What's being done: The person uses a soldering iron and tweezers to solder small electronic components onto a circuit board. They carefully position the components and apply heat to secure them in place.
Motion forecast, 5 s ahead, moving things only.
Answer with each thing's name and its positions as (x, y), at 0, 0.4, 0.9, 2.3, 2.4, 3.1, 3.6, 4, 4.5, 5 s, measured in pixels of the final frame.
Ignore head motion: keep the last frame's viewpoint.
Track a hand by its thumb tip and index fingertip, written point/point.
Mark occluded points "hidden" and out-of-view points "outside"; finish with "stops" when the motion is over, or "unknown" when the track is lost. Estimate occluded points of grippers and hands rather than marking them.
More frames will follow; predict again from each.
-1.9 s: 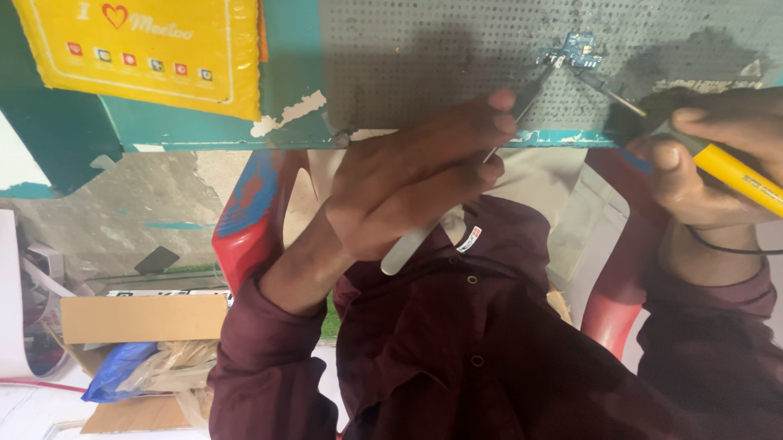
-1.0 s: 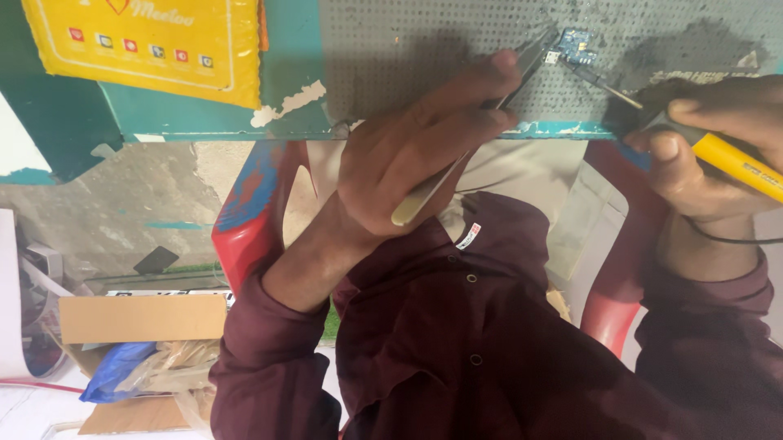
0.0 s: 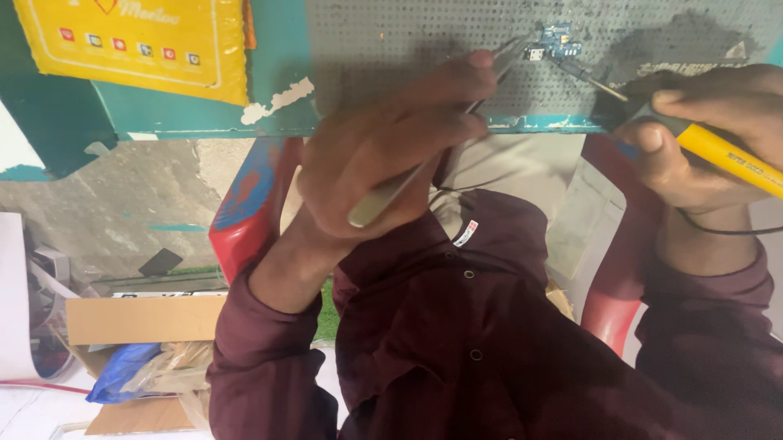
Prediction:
metal tweezers: (440, 139) (431, 136) (439, 140) (448, 159) (446, 157) (448, 143) stops
yellow soldering iron: (686, 136) (688, 137) (686, 136) (680, 138) (678, 138) (665, 145) (664, 146) (666, 145) (663, 146) (641, 157)
left hand: (462, 114)/(463, 108) (460, 107)/(453, 103) (460, 111)/(462, 109) (459, 140)/(467, 134) (457, 130)/(467, 131) (458, 112)/(466, 118) (459, 105)/(464, 116) (458, 108)/(464, 117) stops
right hand: (640, 128)/(681, 94) (640, 128)/(681, 97) (643, 128)/(677, 100) (635, 126)/(673, 99) (633, 127)/(672, 99) (626, 135)/(647, 117) (623, 136)/(639, 132) (624, 136)/(636, 133) (627, 136)/(657, 114) (610, 139)/(643, 117)

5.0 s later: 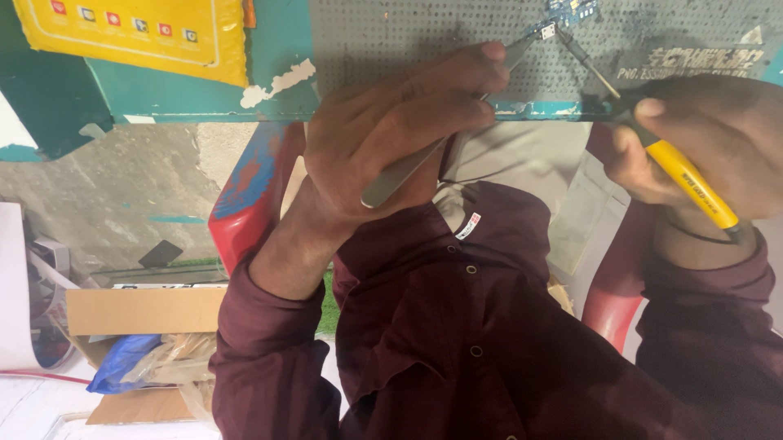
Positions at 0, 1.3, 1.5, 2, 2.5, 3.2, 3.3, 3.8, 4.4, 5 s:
yellow soldering iron: (653, 145) (671, 138) (670, 139) (670, 137) (673, 135) (669, 134) (669, 132) (672, 133) stops
right hand: (621, 127)/(657, 104) (631, 119)/(676, 101) (631, 121)/(667, 94) (637, 122)/(669, 96) (636, 117)/(674, 93) (631, 117)/(675, 94) (628, 116)/(675, 96) (632, 118)/(681, 95) (637, 118)/(675, 90) (638, 120)/(672, 96)

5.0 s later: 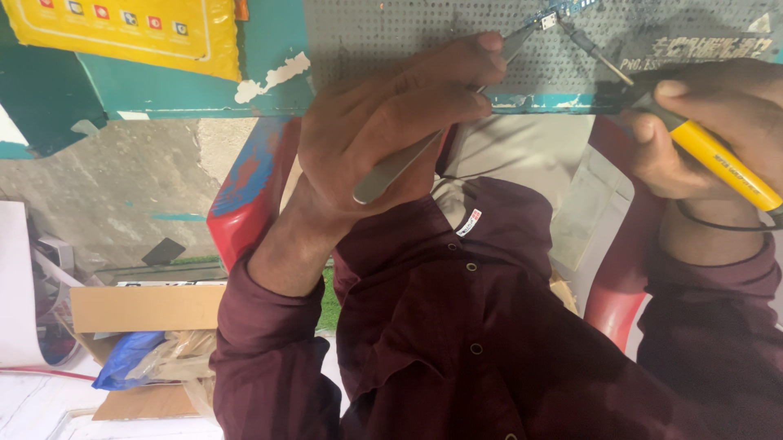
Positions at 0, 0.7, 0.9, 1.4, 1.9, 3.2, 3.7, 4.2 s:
metal tweezers: (449, 117) (449, 118) (448, 116) (446, 118) (456, 114) (463, 113) stops
small blue circuit board: (565, 7) (565, 8) (564, 7) (563, 9) outside outside stops
left hand: (471, 83)/(470, 87) (470, 85)/(471, 87) (469, 86)/(470, 87) (469, 88)/(469, 89) (474, 85)/(482, 86) (479, 82)/(490, 81) stops
right hand: (639, 118)/(674, 94) (637, 116)/(668, 98) (635, 114)/(657, 102) (641, 114)/(664, 104) (631, 120)/(643, 116) (629, 118)/(658, 97) (633, 115)/(651, 103) (629, 120)/(638, 117)

